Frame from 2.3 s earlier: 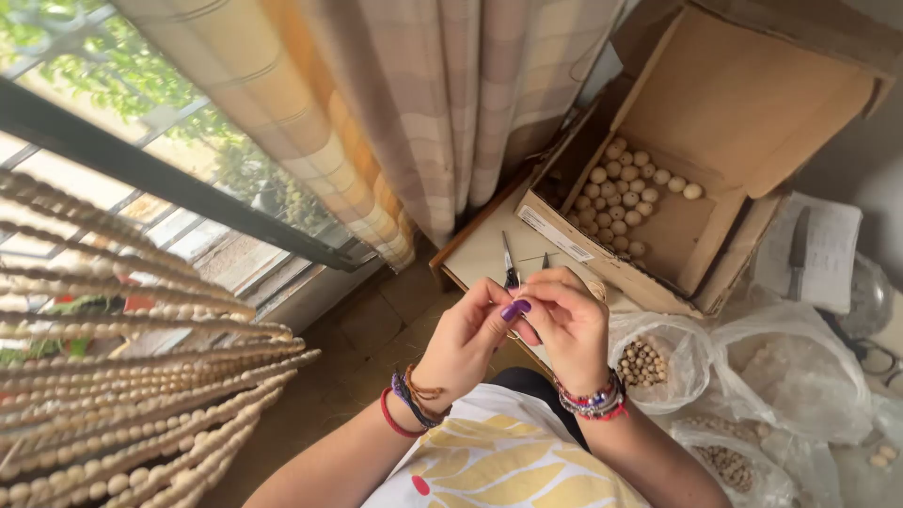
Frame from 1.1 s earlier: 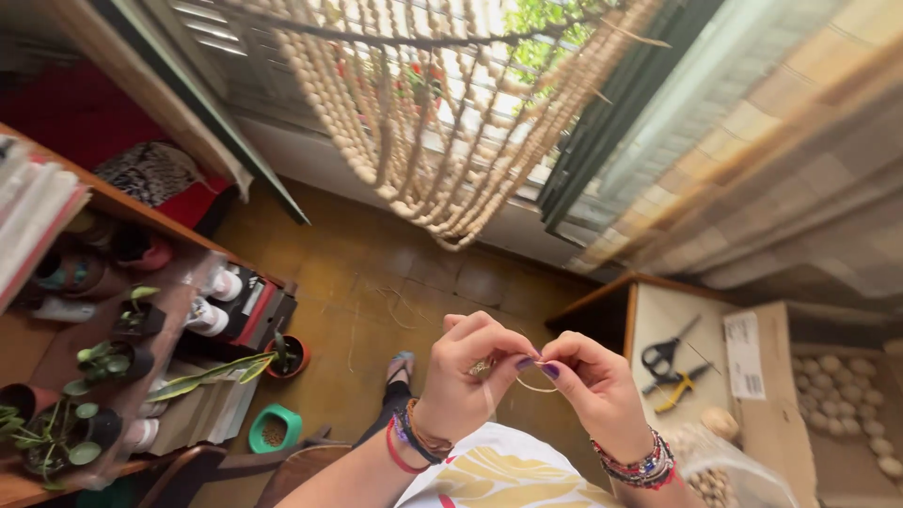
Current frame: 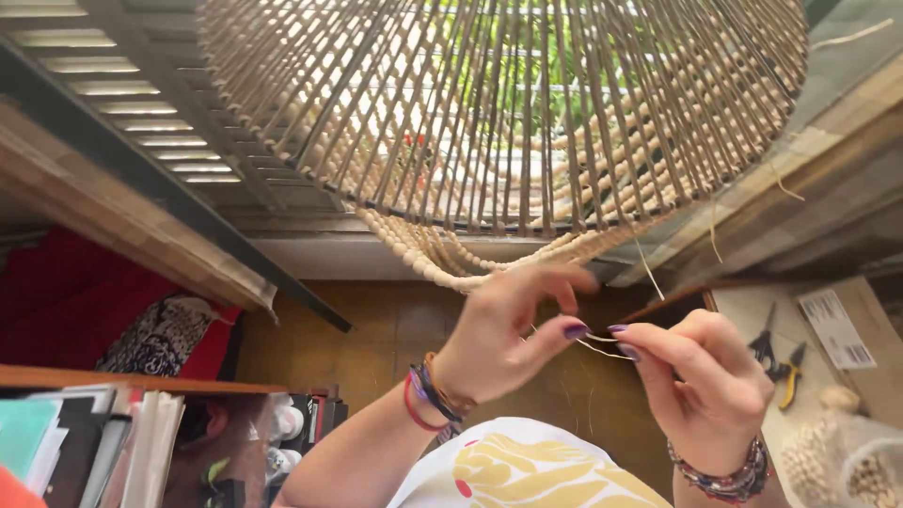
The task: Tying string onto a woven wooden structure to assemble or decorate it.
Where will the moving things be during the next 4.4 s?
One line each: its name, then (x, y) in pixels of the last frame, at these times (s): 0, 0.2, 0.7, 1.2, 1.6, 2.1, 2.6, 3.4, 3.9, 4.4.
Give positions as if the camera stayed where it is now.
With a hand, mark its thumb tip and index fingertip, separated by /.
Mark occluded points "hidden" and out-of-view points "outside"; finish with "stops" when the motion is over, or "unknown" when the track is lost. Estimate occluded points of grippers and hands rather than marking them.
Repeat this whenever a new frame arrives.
thin beige string: (598, 341) (598, 346) (579, 265) (566, 259) (581, 262) (586, 278) (585, 276) (590, 273) (580, 274) (581, 279)
woven lampshade with wooden bead strands: (501, 120) (501, 120) (497, 121) (517, 123) stops
left hand: (582, 319)/(590, 285) (571, 323)/(562, 348) (551, 243)/(550, 230) (510, 241)/(527, 240) (549, 254)/(542, 244) (554, 265)/(539, 253) (557, 266)/(540, 256) (573, 277)/(538, 259) (549, 258)/(538, 263) (560, 264)/(536, 260)
right hand: (639, 335)/(627, 328) (629, 337)/(630, 332) (604, 263)/(626, 232) (598, 241)/(607, 231) (603, 249)/(616, 239) (611, 251)/(620, 246) (612, 250)/(619, 246) (607, 259)/(618, 249) stops

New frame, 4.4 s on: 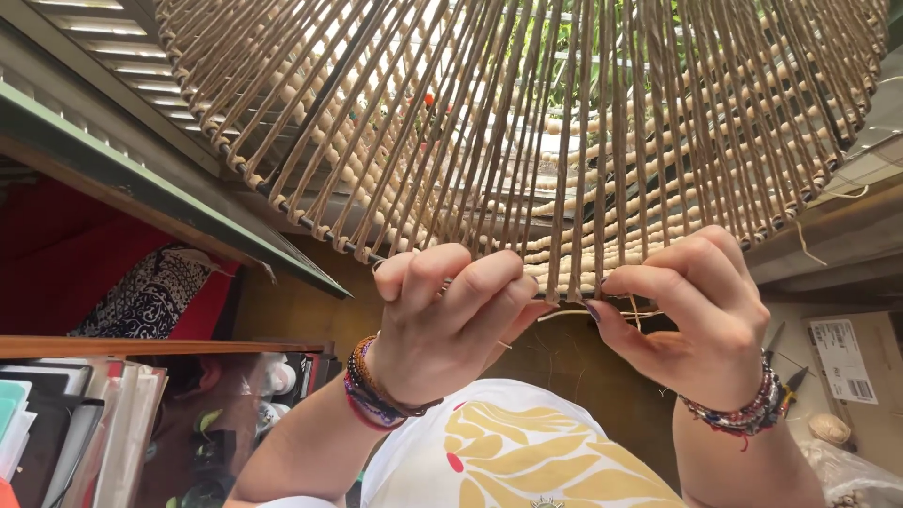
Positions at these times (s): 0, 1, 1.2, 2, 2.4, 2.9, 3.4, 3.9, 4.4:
thin beige string: (570, 312) (604, 304) (607, 304) (615, 366) (603, 352) (609, 281) (614, 292) (606, 303) (602, 377)
woven lampshade with wooden bead strands: (519, 138) (518, 134) (520, 134) (514, 123) (514, 123) (476, 102) (453, 78) (453, 84) (548, 127)
left hand: (548, 295)/(523, 285) (537, 292)/(536, 281) (539, 292)/(537, 278) (612, 425)/(633, 350) (546, 336)/(567, 343) (551, 301)/(572, 256) (556, 321)/(571, 270) (572, 321)/(595, 308) (574, 338)/(584, 335)
right hand: (597, 293)/(613, 282) (572, 290)/(621, 285) (572, 289)/(624, 283) (613, 380)/(632, 370) (663, 362)/(654, 348) (707, 277)/(683, 264) (676, 273)/(653, 289) (650, 317)/(624, 296) (665, 395)/(631, 351)

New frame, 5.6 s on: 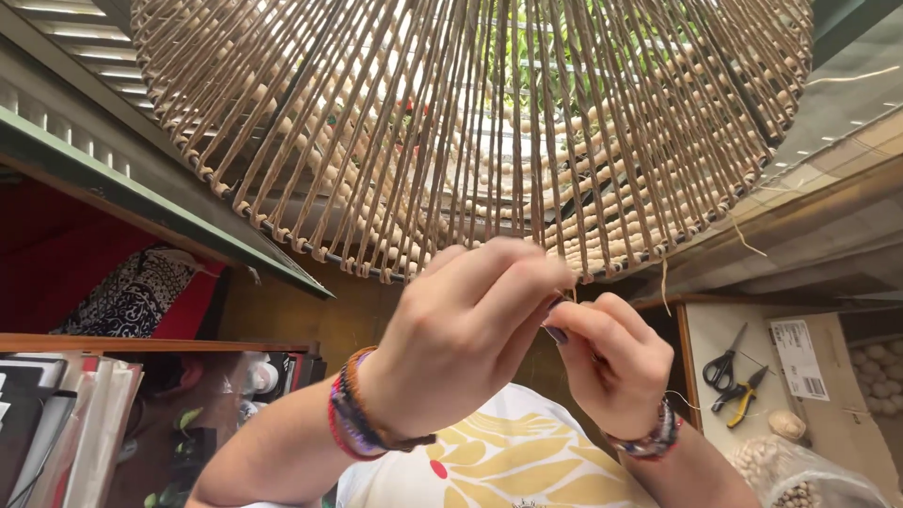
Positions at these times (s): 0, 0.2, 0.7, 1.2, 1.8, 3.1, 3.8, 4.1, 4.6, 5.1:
thin beige string: (567, 296) (543, 305) (542, 300) (535, 305) (568, 293) (584, 303) (545, 333) (540, 312) (577, 306) (547, 325)
left hand: (553, 291)/(567, 282) (549, 356)/(530, 322) (526, 320)/(535, 316) (513, 300)/(514, 294) (534, 305)/(551, 296) (569, 338)/(585, 315) (533, 328)/(539, 320) (499, 309)/(517, 303) (555, 314)/(542, 313) (541, 267)/(544, 279)
right hand: (569, 321)/(551, 318) (561, 325)/(550, 325) (558, 317)/(549, 315) (556, 315)/(551, 311) (565, 318)/(551, 305) (582, 321)/(581, 312) (560, 334)/(557, 327) (585, 321)/(575, 312) (585, 324)/(575, 338) (570, 332)/(552, 319)

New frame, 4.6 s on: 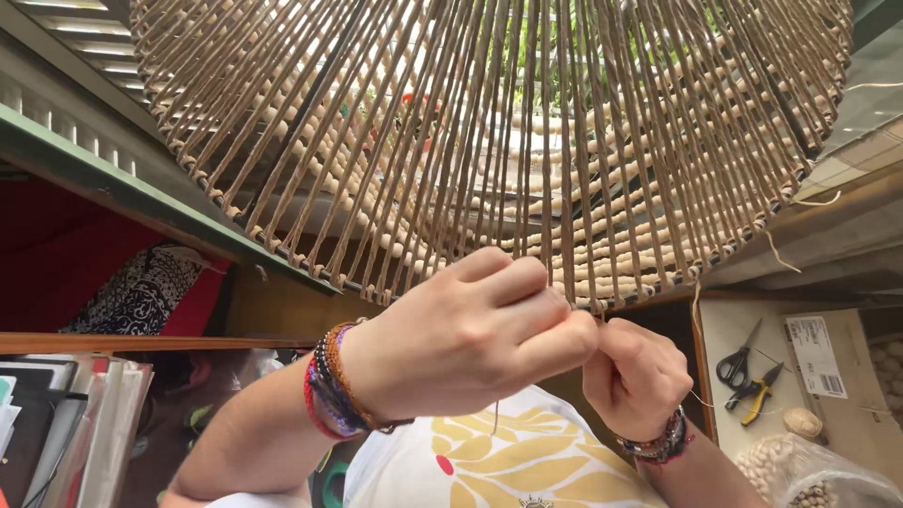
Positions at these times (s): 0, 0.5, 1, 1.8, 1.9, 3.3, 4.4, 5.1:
thin beige string: (598, 319) (567, 337) (536, 301) (550, 323) (551, 320) (598, 350) (623, 331) (594, 337)
woven lampshade with wooden bead strands: (488, 141) (488, 141) (488, 141) (496, 131) (491, 133) (532, 160) stops
left hand: (580, 336)/(566, 332) (563, 283)/(567, 296) (566, 189)/(537, 226) (549, 264)/(569, 227) (546, 259)/(564, 228) (571, 391)/(585, 353) (619, 373)/(598, 355) (591, 365)/(584, 342)
right hand: (604, 332)/(593, 346) (588, 340)/(570, 328) (564, 297)/(563, 276) (575, 318)/(575, 299) (575, 321)/(578, 304) (620, 347)/(603, 336) (609, 333)/(610, 328) (599, 340)/(600, 332)

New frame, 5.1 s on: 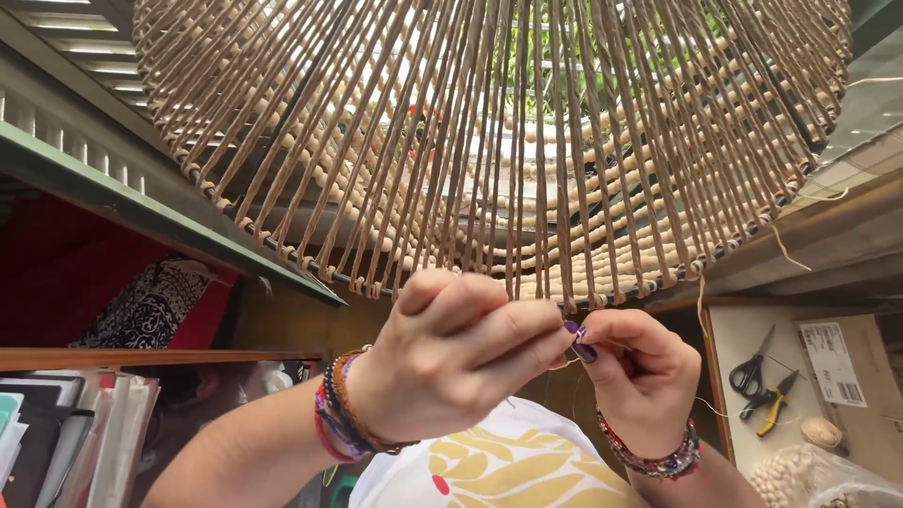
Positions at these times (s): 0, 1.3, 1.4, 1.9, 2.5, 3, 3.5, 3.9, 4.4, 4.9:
thin beige string: (576, 336) (574, 335) (570, 334) (581, 334) (603, 341) (598, 337) (581, 336) (569, 336) (590, 320) (586, 326)
left hand: (564, 357)/(560, 335) (540, 358)/(535, 360) (534, 354)/(529, 367) (569, 365)/(564, 371) (598, 346)/(589, 345) (595, 387)/(574, 377) (572, 343)/(569, 334) (554, 352)/(569, 336) (564, 356)/(559, 361) (570, 337)/(551, 341)
right hand: (585, 342)/(586, 334) (615, 349)/(600, 339) (621, 362)/(604, 343) (603, 356)/(591, 342) (608, 345)/(608, 339) (600, 355)/(592, 351) (590, 349)/(587, 339) (587, 344)/(587, 335) (584, 320)/(599, 344) (589, 324)/(640, 373)

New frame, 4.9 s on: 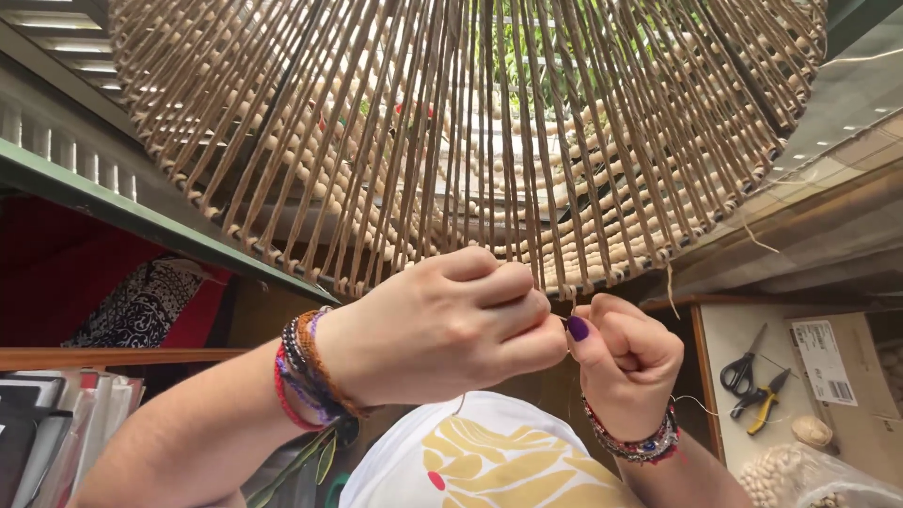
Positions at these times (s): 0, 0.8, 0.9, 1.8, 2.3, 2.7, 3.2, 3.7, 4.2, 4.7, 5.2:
thin beige string: (569, 319) (537, 285) (536, 293) (536, 328) (515, 309) (466, 320) (360, 347) (463, 375) (686, 348) (698, 334) (706, 290)
woven lampshade with wooden bead strands: (466, 141) (468, 130) (465, 130) (456, 140) (465, 132) (461, 133) (474, 149) (474, 149) (474, 149) (475, 129) (479, 167)
left hand: (550, 331)/(532, 335) (522, 293)/(527, 257) (513, 278)/(525, 292) (524, 313)/(527, 300) (524, 297)/(525, 281) (469, 314)/(471, 301) (369, 372)/(352, 347) (596, 475)/(609, 458) (781, 447)/(763, 435) (691, 237)/(726, 199) (645, 272)/(652, 262)
right hand: (574, 318)/(626, 366) (554, 316)/(561, 348) (544, 301)/(554, 336) (536, 319)/(552, 356) (533, 318)/(547, 352) (512, 336)/(492, 336) (516, 356)/(497, 355) (595, 414)/(568, 369) (754, 340)/(749, 337) (803, 300)/(803, 295) (792, 235)/(795, 229)

